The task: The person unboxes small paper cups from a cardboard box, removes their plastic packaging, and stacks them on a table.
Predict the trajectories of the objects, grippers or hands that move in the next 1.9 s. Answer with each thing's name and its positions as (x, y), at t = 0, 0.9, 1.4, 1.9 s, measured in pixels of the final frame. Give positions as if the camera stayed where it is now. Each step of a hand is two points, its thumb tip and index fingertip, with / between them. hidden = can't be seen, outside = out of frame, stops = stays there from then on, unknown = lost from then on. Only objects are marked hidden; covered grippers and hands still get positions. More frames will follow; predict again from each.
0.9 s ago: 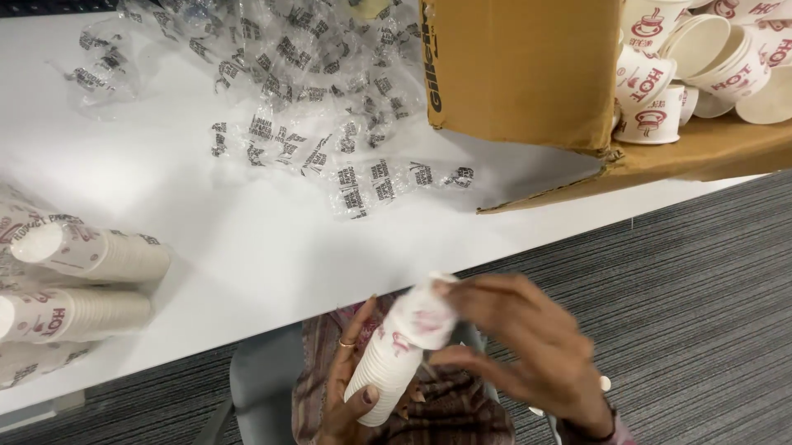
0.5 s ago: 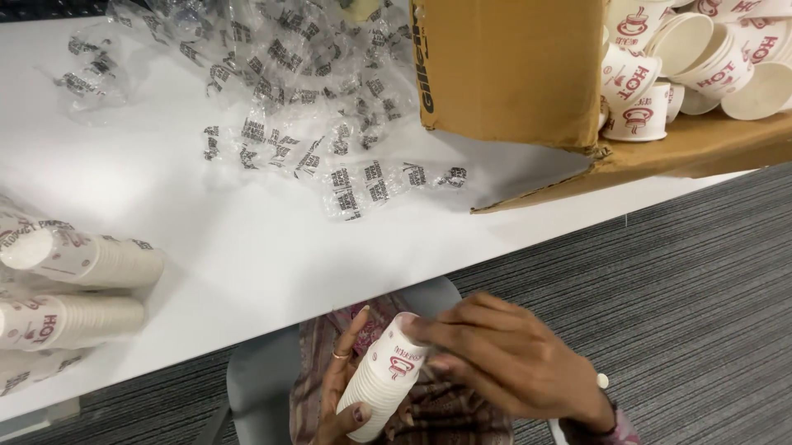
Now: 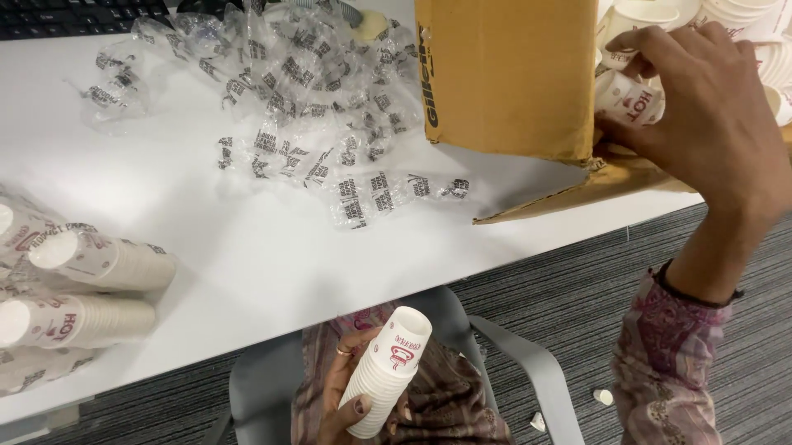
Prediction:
stack of white paper cups: (382, 381) (402, 371) (396, 357) (401, 355)
white paper cup with red print: (627, 99) (428, 339) (418, 317) (419, 315)
white paper cup with red print: (636, 132) (636, 132) (645, 115) (687, 158)
left hand: (368, 396)/(379, 329) (386, 373)/(389, 324) (384, 359)/(390, 313) (380, 365)/(396, 311)
right hand: (597, 116)/(620, 54) (514, 298)/(522, 261) (651, 105)/(686, 73) (656, 168)/(673, 137)

